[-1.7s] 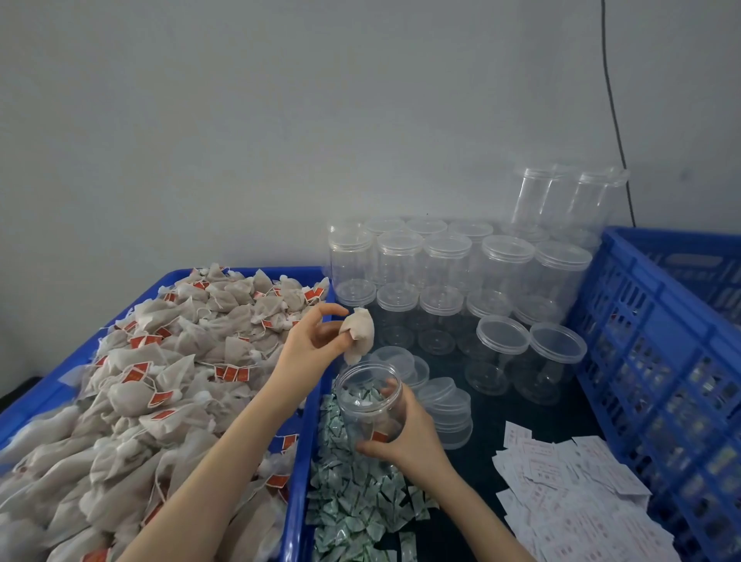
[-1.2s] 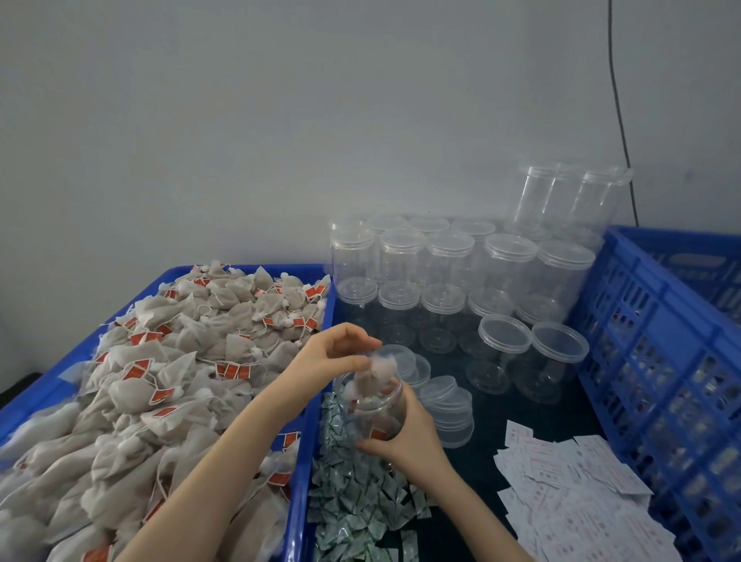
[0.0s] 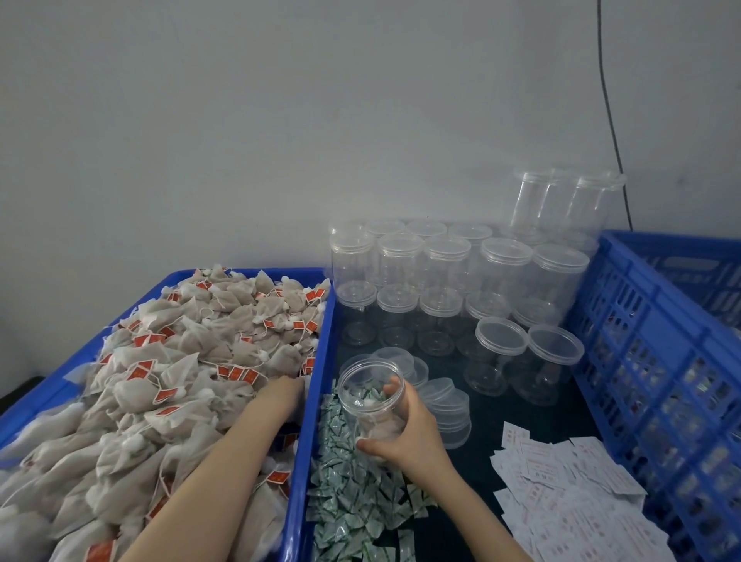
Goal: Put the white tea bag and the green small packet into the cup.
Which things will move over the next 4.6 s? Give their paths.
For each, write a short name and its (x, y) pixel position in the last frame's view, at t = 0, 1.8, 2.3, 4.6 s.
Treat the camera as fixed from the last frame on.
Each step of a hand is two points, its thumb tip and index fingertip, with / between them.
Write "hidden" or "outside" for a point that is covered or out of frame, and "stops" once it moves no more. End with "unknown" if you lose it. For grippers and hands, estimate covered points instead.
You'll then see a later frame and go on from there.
clear plastic cup: (374, 401) (373, 401) (375, 400) (385, 390)
white tea bag: hidden hidden (285, 354) (369, 382)
left hand: (303, 402)/(301, 382) (312, 395)/(306, 392) (288, 380)/(294, 373) (301, 399)/(306, 393)
right hand: (352, 449)/(377, 381) (353, 448)/(377, 383) (355, 446)/(377, 386) (361, 430)/(391, 375)

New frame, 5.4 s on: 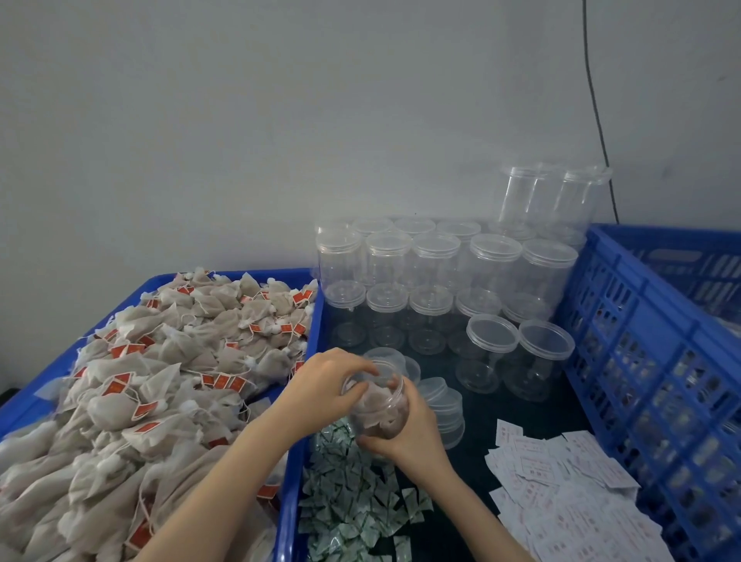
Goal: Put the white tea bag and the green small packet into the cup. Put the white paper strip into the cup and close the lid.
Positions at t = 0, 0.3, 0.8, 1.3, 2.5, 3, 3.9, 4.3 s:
clear plastic cup: (377, 404) (384, 402) (412, 393) (420, 393) (454, 406) (538, 388) (576, 396) (589, 387)
small green packet: hidden hidden hidden hidden hidden (534, 385) (567, 396) (583, 386)
white tea bag: (373, 399) (386, 392) (406, 381) (411, 377) (454, 396) (527, 370) (563, 376) (579, 364)
left hand: (367, 378)/(382, 368) (392, 392)/(395, 407) (364, 409)/(368, 405) (344, 436)/(352, 437) (447, 380)/(461, 370) (479, 400)/(488, 397) (514, 506)/(514, 493) (495, 333)/(492, 321)
right hand: (353, 444)/(375, 388) (356, 442)/(378, 385) (389, 427)/(417, 377) (395, 423)/(426, 369) (430, 440)/(458, 380) (506, 418)/(546, 367) (543, 419)/(587, 372) (549, 400)/(596, 373)

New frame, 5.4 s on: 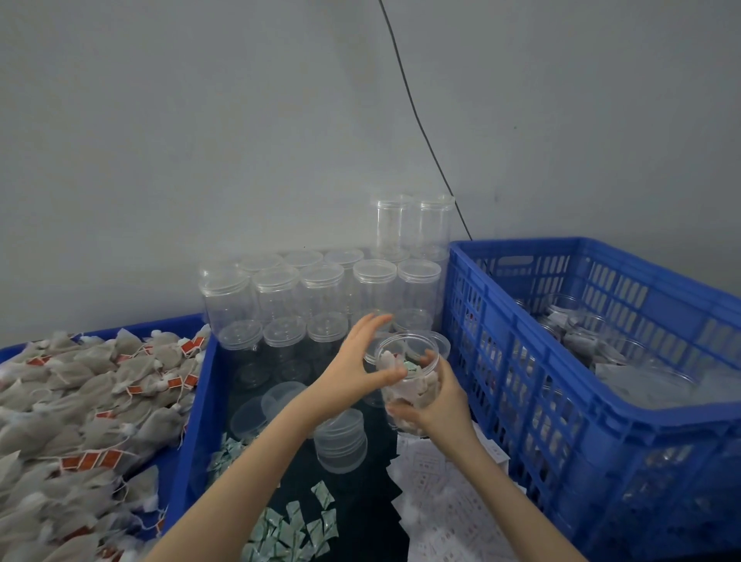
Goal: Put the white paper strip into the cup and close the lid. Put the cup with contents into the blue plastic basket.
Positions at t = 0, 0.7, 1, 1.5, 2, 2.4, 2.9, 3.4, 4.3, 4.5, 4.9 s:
clear plastic cup: (409, 382) (384, 400) (403, 376) (535, 253) (573, 320) (579, 323) (580, 330) (578, 343) (563, 367) stops
white paper slip: (394, 373) (399, 407) (398, 367) (528, 244) (570, 329) (578, 330) (581, 349) hidden hidden hidden hidden
left hand: (413, 371)/(401, 317) (398, 405)/(374, 347) (385, 381)/(359, 339) (379, 394)/(393, 389) (377, 402)/(390, 398) (371, 403)/(386, 400) (372, 413)/(387, 410) (402, 355)/(417, 351) (398, 379)/(414, 375) (398, 378)/(412, 373) (371, 367)/(385, 362)
right hand: (385, 409)/(411, 355) (369, 396)/(362, 348) (381, 353)/(383, 314) (518, 223)/(533, 207) (551, 301)/(574, 286) (555, 300)/(581, 278) (559, 318)/(565, 294) (565, 341)/(560, 308) (542, 370)/(548, 323) (544, 369)/(550, 348) (476, 278)/(474, 263)

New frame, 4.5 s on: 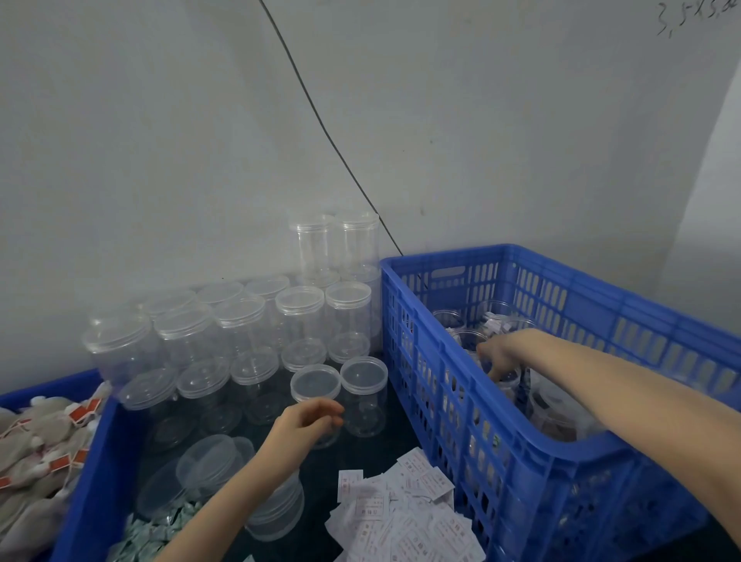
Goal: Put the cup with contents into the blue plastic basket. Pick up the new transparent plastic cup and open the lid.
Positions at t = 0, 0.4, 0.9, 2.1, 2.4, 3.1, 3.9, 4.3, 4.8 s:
clear plastic cup: (317, 407) (317, 407) (313, 412) (265, 407) (260, 408) (246, 454) (290, 423) (279, 441) (277, 442)
clear round plastic lid: (315, 382) (315, 382) (306, 385) (258, 383) (239, 370) (228, 401) (269, 387) (253, 416) (240, 432)
left hand: (327, 420)/(342, 414) (295, 413)/(310, 406) (240, 440)/(251, 425) (278, 432)/(226, 365) (257, 404)/(233, 364) (218, 409)/(241, 383) (271, 423)/(242, 364) (262, 453)/(266, 375) (276, 417)/(243, 377)
right hand: (480, 384)/(485, 360) (399, 303)/(397, 286) (299, 406)/(307, 387) (264, 418)/(250, 379) (231, 422)/(278, 345) (210, 467)/(210, 443) (253, 446)/(294, 390) (240, 484)/(268, 410) (247, 479)/(277, 396)

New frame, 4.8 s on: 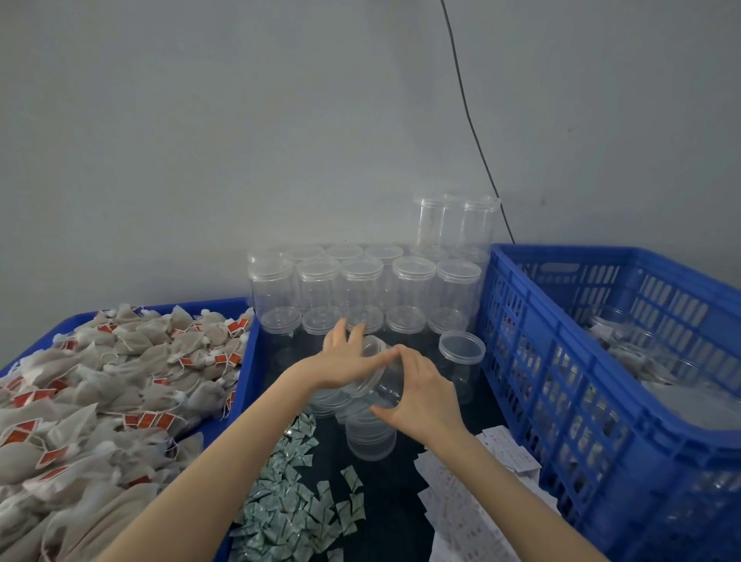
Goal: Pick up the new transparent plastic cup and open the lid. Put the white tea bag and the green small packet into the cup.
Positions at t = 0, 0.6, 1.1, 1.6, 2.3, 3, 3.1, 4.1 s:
clear plastic cup: (384, 382) (414, 377) (427, 385) (399, 387) (292, 422) (270, 431) (268, 430) (263, 417)
clear round plastic lid: (367, 362) (360, 345) (390, 385) (374, 387) stops
white tea bag: hidden hidden hidden hidden hidden (227, 366) (230, 354) (255, 437)
left hand: (400, 355)/(368, 321) (381, 340)/(351, 321) (378, 385)/(385, 382) (351, 364)/(358, 359) (213, 415)/(217, 396) (214, 366)/(219, 363) (227, 351)/(223, 339) (187, 422)/(187, 409)
right hand: (366, 401)/(394, 342) (389, 390)/(430, 343) (404, 398)/(438, 357) (376, 404)/(406, 358) (265, 456)/(298, 392) (242, 466)/(276, 403) (241, 466)/(274, 404) (233, 454)/(271, 387)

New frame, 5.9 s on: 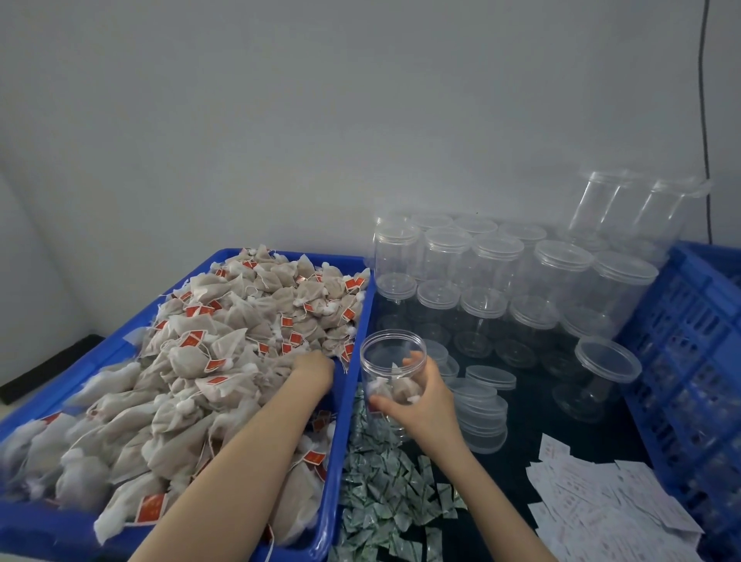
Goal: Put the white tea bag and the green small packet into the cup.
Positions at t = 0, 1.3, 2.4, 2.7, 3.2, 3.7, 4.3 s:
white tea bag: hidden (346, 307) (388, 387) (385, 388) (385, 391) hidden hidden
white tea bag: hidden (307, 364) (313, 360) (324, 351) (388, 314) (395, 382) (404, 387)
left hand: (315, 380)/(315, 370) (342, 286)/(342, 284) (320, 385)/(316, 355) (330, 361)/(326, 356) (379, 315)/(382, 301) (389, 345)/(401, 343) (316, 405)/(317, 398)
right hand: (365, 403)/(399, 358) (358, 413)/(394, 357) (367, 417)/(401, 360) (366, 420)/(400, 364) (366, 420)/(398, 365) (370, 416)/(403, 361) (374, 417)/(407, 364)

